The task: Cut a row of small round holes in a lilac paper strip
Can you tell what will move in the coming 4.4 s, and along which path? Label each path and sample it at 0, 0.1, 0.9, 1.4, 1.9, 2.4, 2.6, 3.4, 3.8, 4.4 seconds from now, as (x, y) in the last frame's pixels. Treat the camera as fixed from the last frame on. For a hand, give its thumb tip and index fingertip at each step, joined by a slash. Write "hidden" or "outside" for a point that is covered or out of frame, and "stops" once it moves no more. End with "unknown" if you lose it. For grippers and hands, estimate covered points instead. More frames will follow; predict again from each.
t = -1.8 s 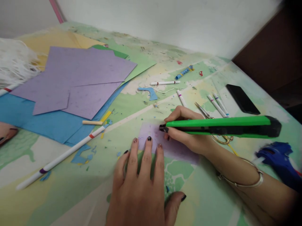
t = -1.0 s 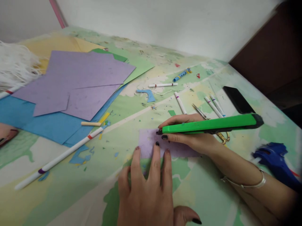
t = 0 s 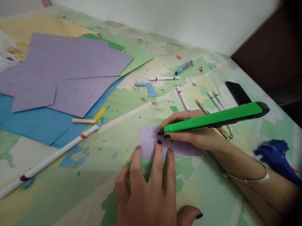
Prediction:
green utility knife: (212, 120) (213, 121) (214, 121) (215, 123) (215, 121) (219, 123) (223, 126) (225, 128) (230, 132) (246, 128)
left hand: (172, 190)/(169, 153) (173, 190)/(170, 153) (171, 188)/(170, 152) (185, 190)/(169, 152) (175, 188)/(169, 153) (174, 189)/(169, 152) (179, 190)/(169, 153) (173, 189)/(170, 151) (173, 189)/(169, 151) (176, 212)/(163, 166)
right hand: (166, 135)/(162, 130) (166, 135)/(162, 130) (167, 136)/(162, 131) (166, 136)/(163, 132) (167, 136)/(163, 132) (167, 135)/(163, 132) (167, 135)/(161, 130) (167, 134)/(161, 131) (166, 134)/(159, 132) (186, 115)/(182, 110)

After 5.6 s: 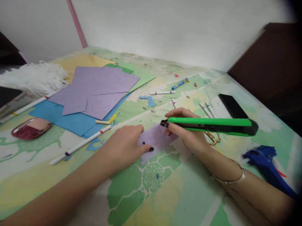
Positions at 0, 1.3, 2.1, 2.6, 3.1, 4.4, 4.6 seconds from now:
green utility knife: (209, 126) (181, 124) (181, 126) (182, 126) (182, 126) (197, 123) (199, 124)
lilac paper strip: (158, 139) (152, 146) (152, 147) (152, 147) (152, 146) (152, 142) (150, 134)
left hand: (149, 142)/(141, 142) (134, 171)/(148, 155) (136, 172)/(148, 157) (139, 173)/(149, 157) (139, 171)/(149, 155) (137, 158)/(145, 161) (143, 159)/(147, 158)
right hand: (166, 125)/(166, 118) (152, 144)/(151, 138) (150, 143)/(149, 140) (151, 144)/(150, 139) (152, 144)/(151, 140) (159, 128)/(163, 125) (160, 126)/(161, 121)

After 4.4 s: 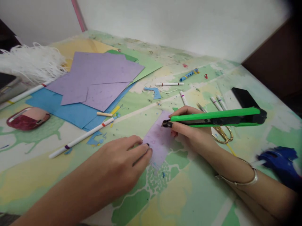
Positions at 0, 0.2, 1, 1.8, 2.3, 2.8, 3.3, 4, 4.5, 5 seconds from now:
green utility knife: (215, 119) (216, 120) (187, 112) (189, 114) (187, 113) (188, 114) (194, 118) (194, 118) (196, 119) (198, 122)
lilac paper strip: (159, 139) (156, 129) (153, 125) stops
left hand: (143, 155)/(150, 158) (149, 156)/(152, 154) (156, 174)/(161, 152) (156, 173)/(161, 152) (156, 171)/(161, 150) (156, 169)/(161, 150) (156, 169)/(160, 150) stops
right hand: (167, 123)/(172, 120) (168, 121)/(170, 115) (157, 132)/(160, 126) (157, 133)/(159, 128) (157, 133)/(160, 127) (157, 132)/(161, 127) (157, 132)/(166, 129) stops

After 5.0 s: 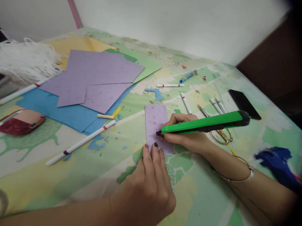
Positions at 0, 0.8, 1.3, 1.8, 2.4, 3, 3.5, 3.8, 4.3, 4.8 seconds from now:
green utility knife: (203, 124) (206, 127) (207, 127) (221, 141) (209, 122) (206, 121) (209, 123) (208, 122) (212, 127) (218, 131)
lilac paper strip: (157, 127) (157, 127) (157, 127) (158, 128) (153, 129) stops
left hand: (160, 173)/(164, 156) (161, 174)/(164, 154) (157, 173)/(163, 156) (157, 169)/(164, 157) (170, 169)/(164, 147) stops
right hand: (162, 135)/(170, 133) (163, 134)/(171, 135) (163, 133)/(171, 134) (173, 120)/(181, 120) (168, 132)/(170, 126) (166, 134)/(167, 130) (168, 135)/(166, 131) (168, 135)/(168, 131) (168, 135)/(169, 134) (168, 135)/(172, 135)

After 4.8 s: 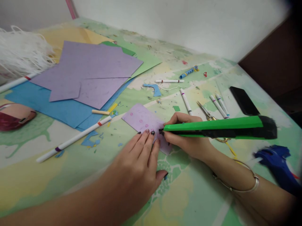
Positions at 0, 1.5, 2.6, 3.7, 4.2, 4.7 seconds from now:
green utility knife: (217, 129) (224, 140) (224, 138) (193, 107) (193, 116) (195, 122)
lilac paper strip: (148, 126) (148, 125) (149, 125) (160, 134) stops
left hand: (166, 168)/(161, 142) (166, 167)/(161, 141) (166, 168)/(160, 142) (161, 148)/(159, 123) (151, 145)/(154, 118) (150, 136)/(156, 113)
right hand: (165, 132)/(170, 132) (167, 134)/(166, 131) (167, 134)/(165, 133) (185, 121)/(184, 114) (189, 132)/(186, 124) (183, 140)/(183, 131)

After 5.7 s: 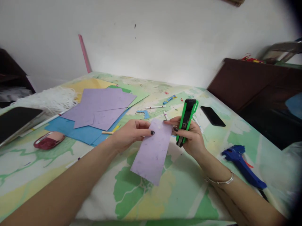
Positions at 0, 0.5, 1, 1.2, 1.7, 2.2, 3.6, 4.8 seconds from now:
green utility knife: (186, 121) (180, 123) (180, 124) (179, 125) (181, 124) (182, 131) (190, 142) (186, 148)
lilac paper strip: (153, 151) (159, 144) (158, 147) (159, 155) (157, 160) (157, 161) (162, 165) (161, 165)
left hand: (156, 133)/(156, 132) (158, 133)/(161, 132) (158, 135)/(161, 135) (155, 143)/(152, 145) (151, 145)/(153, 138) (150, 147)/(156, 137) (155, 155)/(145, 142) (148, 151)/(144, 141)
right hand: (174, 131)/(173, 122) (166, 131)/(174, 134) (165, 132)/(172, 133) (170, 125)/(170, 129) (173, 122)/(167, 124) (165, 134)/(164, 131) (167, 145)/(164, 136) (169, 152)/(158, 145)

